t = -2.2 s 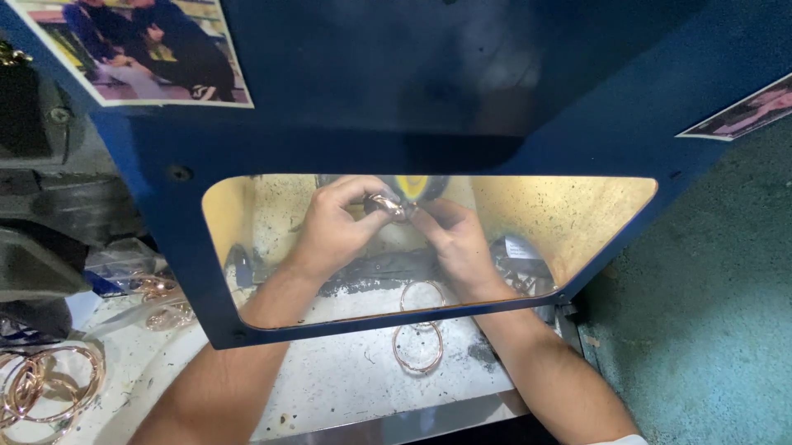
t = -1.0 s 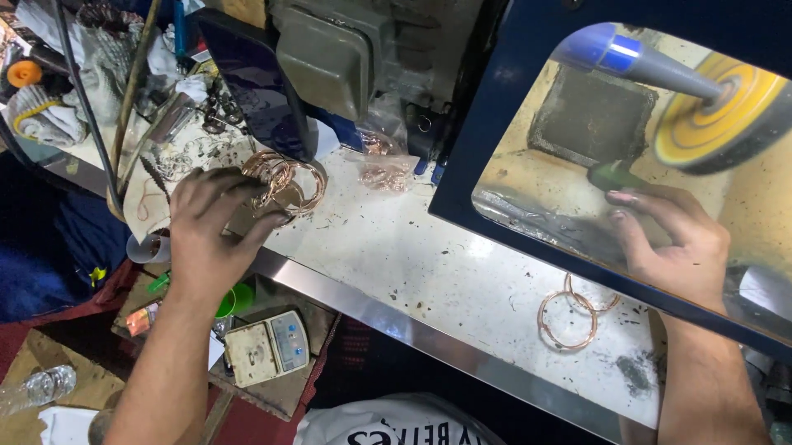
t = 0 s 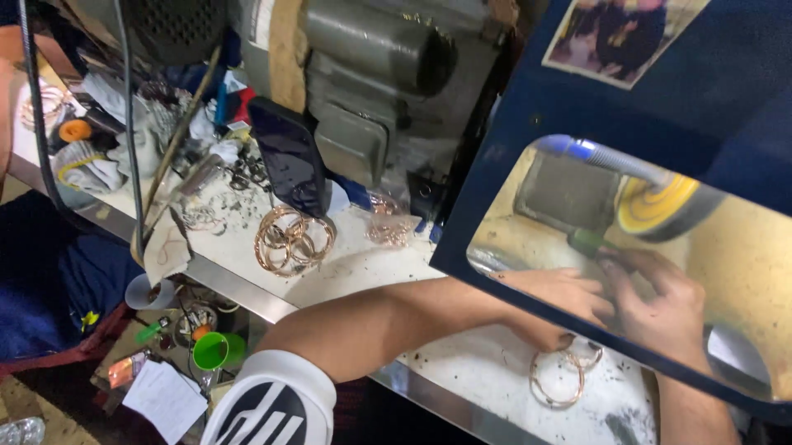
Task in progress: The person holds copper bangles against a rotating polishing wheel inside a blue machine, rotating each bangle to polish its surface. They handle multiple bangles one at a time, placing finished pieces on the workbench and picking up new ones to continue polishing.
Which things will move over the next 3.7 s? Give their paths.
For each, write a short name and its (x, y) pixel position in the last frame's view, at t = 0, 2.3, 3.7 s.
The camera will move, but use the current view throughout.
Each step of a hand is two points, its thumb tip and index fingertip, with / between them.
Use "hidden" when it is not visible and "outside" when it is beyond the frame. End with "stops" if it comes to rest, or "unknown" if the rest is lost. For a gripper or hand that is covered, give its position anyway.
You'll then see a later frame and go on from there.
copper bangle: (582, 350) (600, 248) (575, 225)
green polishing compound bar: (588, 244) hidden (632, 263)
left hand: (567, 335)/(595, 342) (601, 247)/(605, 233) (581, 240)/(580, 220)
right hand: (614, 264)/(606, 256) (617, 259)/(624, 248) (607, 253)/(621, 244)

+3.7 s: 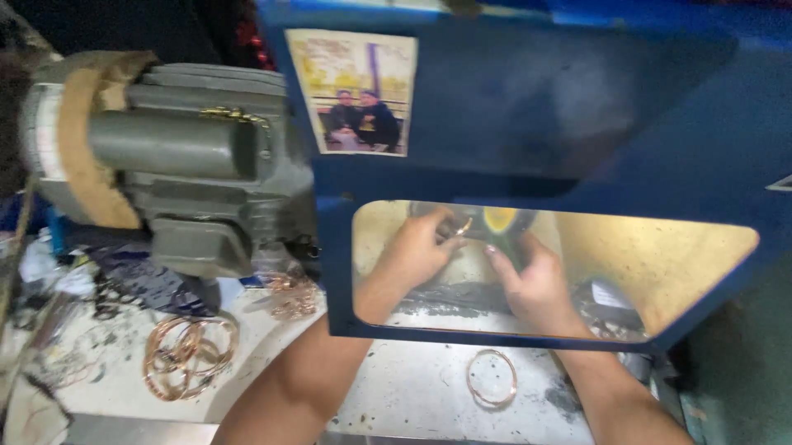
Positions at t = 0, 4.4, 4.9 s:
copper bangle: (457, 230) (482, 248) (482, 248)
left hand: (465, 242)/(459, 224) (481, 249)/(490, 238) (480, 252)/(488, 238)

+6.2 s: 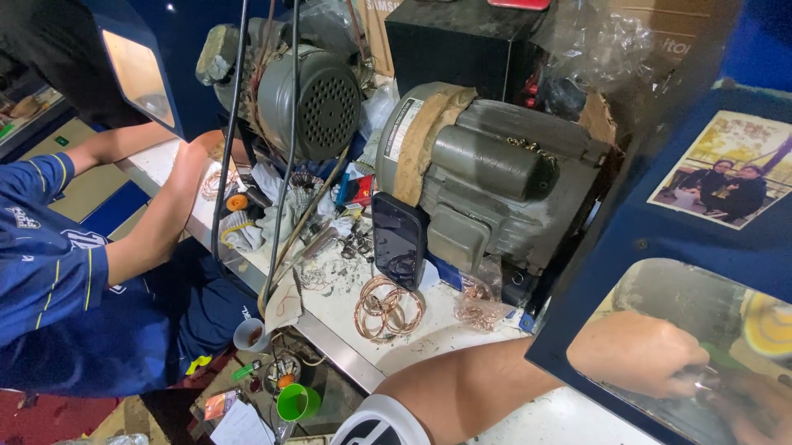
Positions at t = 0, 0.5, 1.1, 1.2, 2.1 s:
copper bangle: (703, 384) (706, 380) (717, 366) (725, 363) (742, 375)
left hand: (704, 385)/(677, 378) (706, 387)/(680, 374) (709, 371)/(728, 349) (715, 369)/(734, 350) (741, 379)/(740, 362)
right hand: (702, 394)/(700, 385) (710, 393)/(707, 380) (746, 393)/(744, 370) (748, 388)/(755, 372) (758, 394)/(754, 380)

